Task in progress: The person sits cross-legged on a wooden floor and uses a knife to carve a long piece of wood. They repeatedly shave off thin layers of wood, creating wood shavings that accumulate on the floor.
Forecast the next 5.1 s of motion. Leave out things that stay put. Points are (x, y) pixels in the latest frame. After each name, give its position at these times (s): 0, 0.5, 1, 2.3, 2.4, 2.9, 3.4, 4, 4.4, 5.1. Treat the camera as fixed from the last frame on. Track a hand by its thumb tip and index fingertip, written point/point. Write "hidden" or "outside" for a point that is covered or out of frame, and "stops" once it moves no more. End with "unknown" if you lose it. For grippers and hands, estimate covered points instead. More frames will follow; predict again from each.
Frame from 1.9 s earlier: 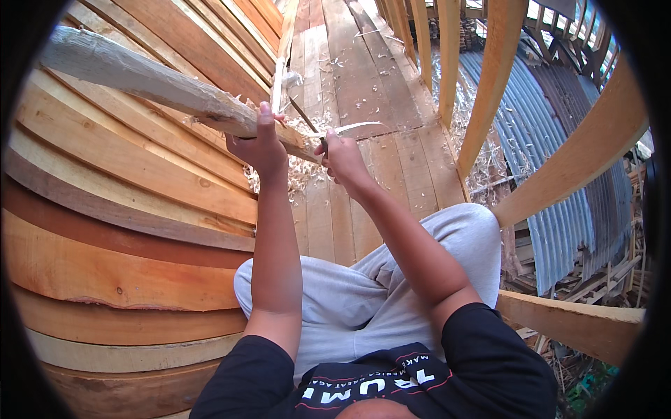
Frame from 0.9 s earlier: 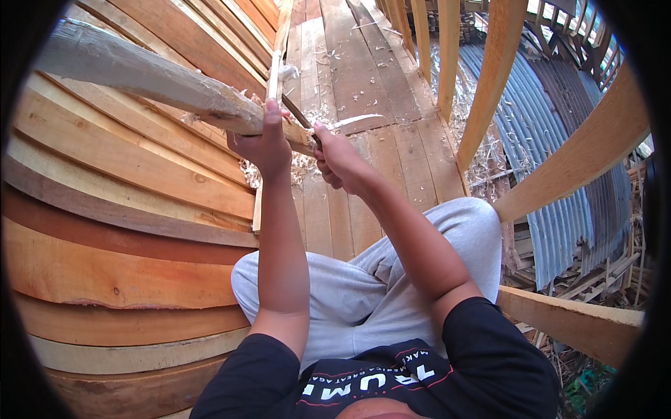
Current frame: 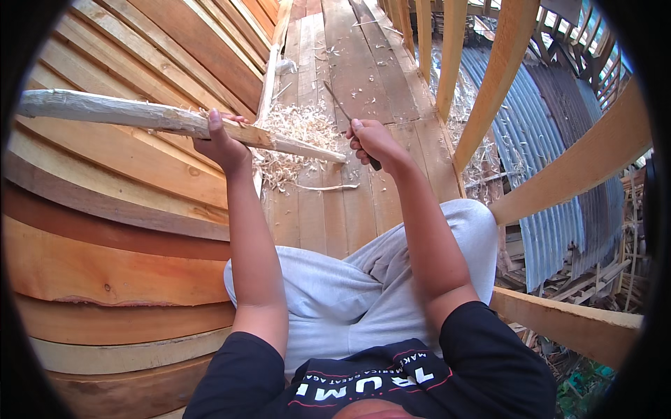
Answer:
long curved wooden stick: (180, 122) (187, 155) (176, 174) (180, 182) (178, 184) (184, 165) (185, 176) (185, 188) (194, 184) (199, 174)
knife with dark handle: (351, 123) (319, 152) (291, 165) (291, 167) (303, 167) (312, 159) (339, 161) (277, 178) (276, 176) (292, 169)
left hand: (213, 111)/(215, 115) (219, 139)/(212, 140) (191, 152)/(192, 157) (196, 160)/(196, 164) (192, 165)/(195, 168) (185, 172)/(185, 149) (191, 171)/(197, 166) (192, 184)/(197, 173) (204, 196)/(208, 175) (192, 174)/(192, 161)
right hand: (351, 118)/(349, 138) (327, 161)/(328, 168) (299, 171)/(308, 180) (308, 174)/(317, 182) (317, 170)/(325, 179) (320, 166)/(324, 182) (343, 163)/(346, 178) (303, 170)/(309, 188) (301, 168)/(308, 187) (311, 165)/(315, 186)

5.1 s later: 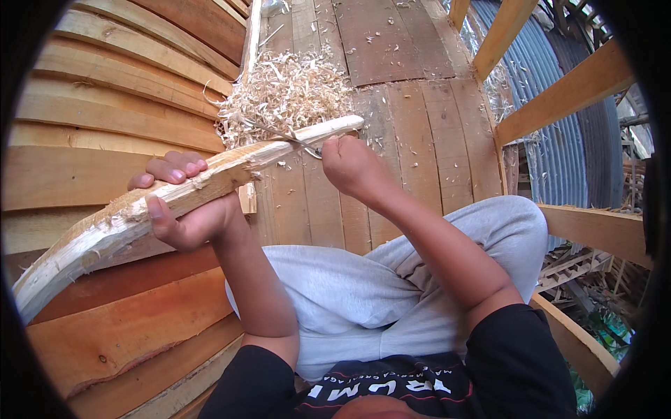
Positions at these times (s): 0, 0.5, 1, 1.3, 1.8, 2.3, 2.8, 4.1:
long curved wooden stick: (163, 199) (152, 205) (144, 209) (149, 214) (149, 208) (144, 215) (145, 206) (155, 185)
knife with dark handle: (301, 146) (302, 140) (294, 147) (286, 146) (308, 131) (290, 144) (335, 127) (296, 133)
left hand: (151, 207)/(148, 176) (155, 196)/(153, 174) (151, 198)/(151, 177) (155, 195)/(155, 180) (155, 184)/(158, 177) (153, 186)/(156, 180) (152, 180)/(159, 175) (138, 173)/(159, 173)
right hand: (329, 141)/(333, 167) (330, 138)/(333, 164) (322, 139)/(332, 166) (311, 145)/(329, 169) (321, 142)/(331, 157) (313, 144)/(325, 165) (337, 135)/(345, 155) (312, 147)/(322, 161)

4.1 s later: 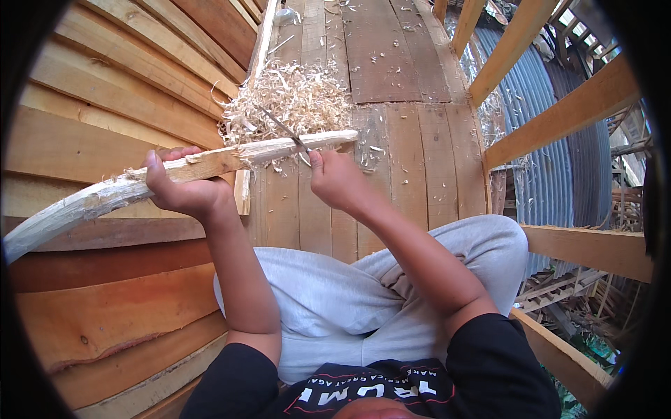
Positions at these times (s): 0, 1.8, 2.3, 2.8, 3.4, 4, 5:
long curved wooden stick: (163, 173) (155, 193) (148, 196) (149, 185) (147, 190) (146, 190) (136, 213)
knife with dark handle: (297, 141) (308, 149) (304, 150) (337, 140) (296, 152) (332, 144) (401, 145)
left hand: (148, 159)/(167, 162) (174, 164)/(167, 162) (178, 167)/(168, 162) (168, 158)/(168, 155) (154, 163)/(161, 164) (155, 171)/(159, 163) (99, 213)/(116, 195)
right hand: (311, 156)/(318, 171) (318, 147)/(330, 170) (315, 149)/(325, 169) (334, 145)/(343, 168) (317, 152)/(326, 176) (337, 150)/(345, 174) (417, 151)/(414, 145)

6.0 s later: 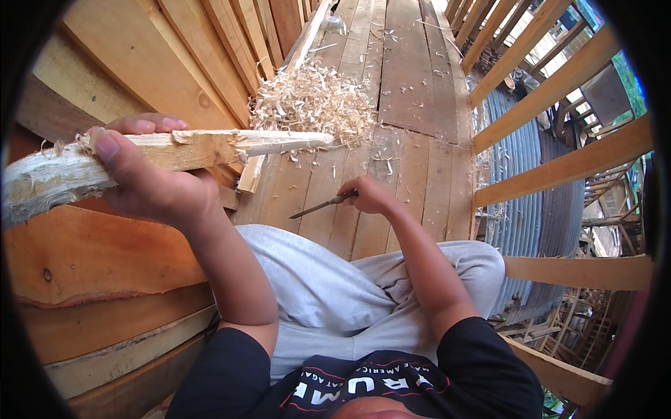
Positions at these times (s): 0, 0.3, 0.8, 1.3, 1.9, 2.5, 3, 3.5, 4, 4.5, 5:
long curved wooden stick: (147, 152) (147, 154) (148, 155) (155, 150) (156, 153) (159, 160) (147, 135) (175, 126) (203, 119) (195, 114) (193, 93)
knife with dark handle: (330, 202) (327, 186) (323, 199) (358, 178) (424, 175) (415, 162) (444, 150) (363, 155) (335, 157) (327, 148) (310, 140)
left hand: (98, 133)/(107, 129) (99, 130)/(108, 126) (96, 133)/(113, 135) (94, 128)/(121, 129) (95, 130)/(112, 121) (99, 130)/(118, 117) (170, 104)/(162, 94) (213, 101)/(201, 91) (234, 95)/(235, 102) (220, 86)/(223, 103) (240, 76)/(231, 84)
right hand: (350, 193)/(346, 186) (345, 191)/(341, 183) (346, 193)/(342, 185) (376, 180)/(372, 172) (442, 178)/(439, 171) (432, 172)/(432, 162) (453, 169)/(456, 167) (368, 167)/(364, 180) (344, 163)/(342, 187) (338, 160)/(341, 186) (332, 157)/(333, 175)

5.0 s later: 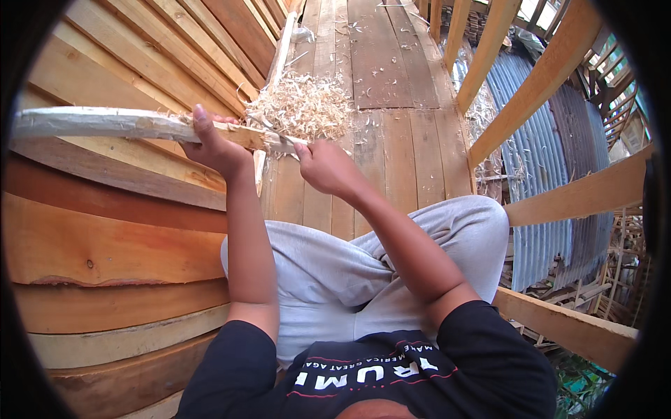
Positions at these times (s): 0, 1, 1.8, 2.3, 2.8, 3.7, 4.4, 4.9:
long curved wooden stick: (173, 127) (199, 74) (186, 86) (213, 55) (220, 47) (217, 52) (232, 43) (227, 47)
knife with dark handle: (285, 138) (335, 141) (310, 129) (331, 130) (311, 113) (335, 141) (326, 117) (342, 133)
left hand: (197, 108)/(198, 114) (224, 48)/(198, 65) (206, 66)/(187, 84) (239, 37)/(212, 50) (244, 29)/(217, 47) (252, 34)/(215, 55) (255, 32)/(216, 51) (257, 27)/(220, 46)
right hand: (305, 147)/(314, 163) (339, 142)/(334, 161) (314, 131)/(315, 149) (332, 133)/(331, 150) (318, 127)/(316, 147) (339, 141)/(336, 157) (324, 123)/(322, 148) (344, 138)/(341, 153)

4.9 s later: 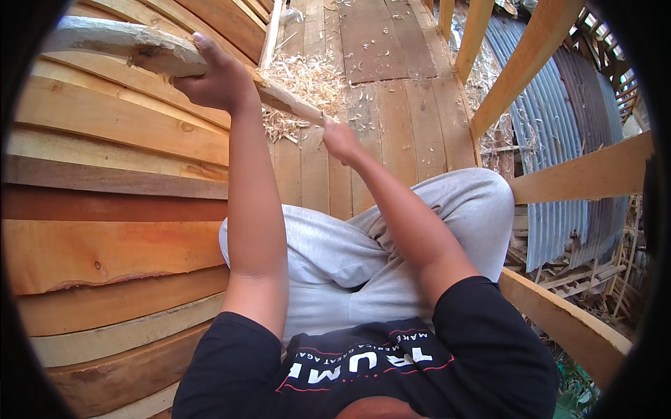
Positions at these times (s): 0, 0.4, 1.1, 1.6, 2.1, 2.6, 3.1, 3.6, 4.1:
long curved wooden stick: (183, 58) (188, 50) (190, 51) (170, 75) (166, 86) (168, 91) (178, 78) (182, 65) (192, 60)
knife with dark handle: (323, 115) (334, 120) (293, 96) (312, 115) (318, 122) (295, 116) (329, 125) (340, 131) (291, 104)
left hand: (203, 34)/(180, 57) (201, 35)/(183, 56) (210, 29)/(187, 50) (181, 57)/(168, 80) (176, 65)/(166, 87) (176, 69)/(164, 89) (188, 58)/(172, 79) (193, 46)/(176, 66) (223, 51)/(202, 47)
right hand: (325, 121)/(326, 135) (331, 124)/(331, 142) (311, 116)/(311, 135) (311, 121)/(314, 142) (319, 124)/(322, 144) (308, 121)/(313, 138) (325, 126)/(327, 144) (336, 132)/(336, 148) (310, 122)/(313, 143)

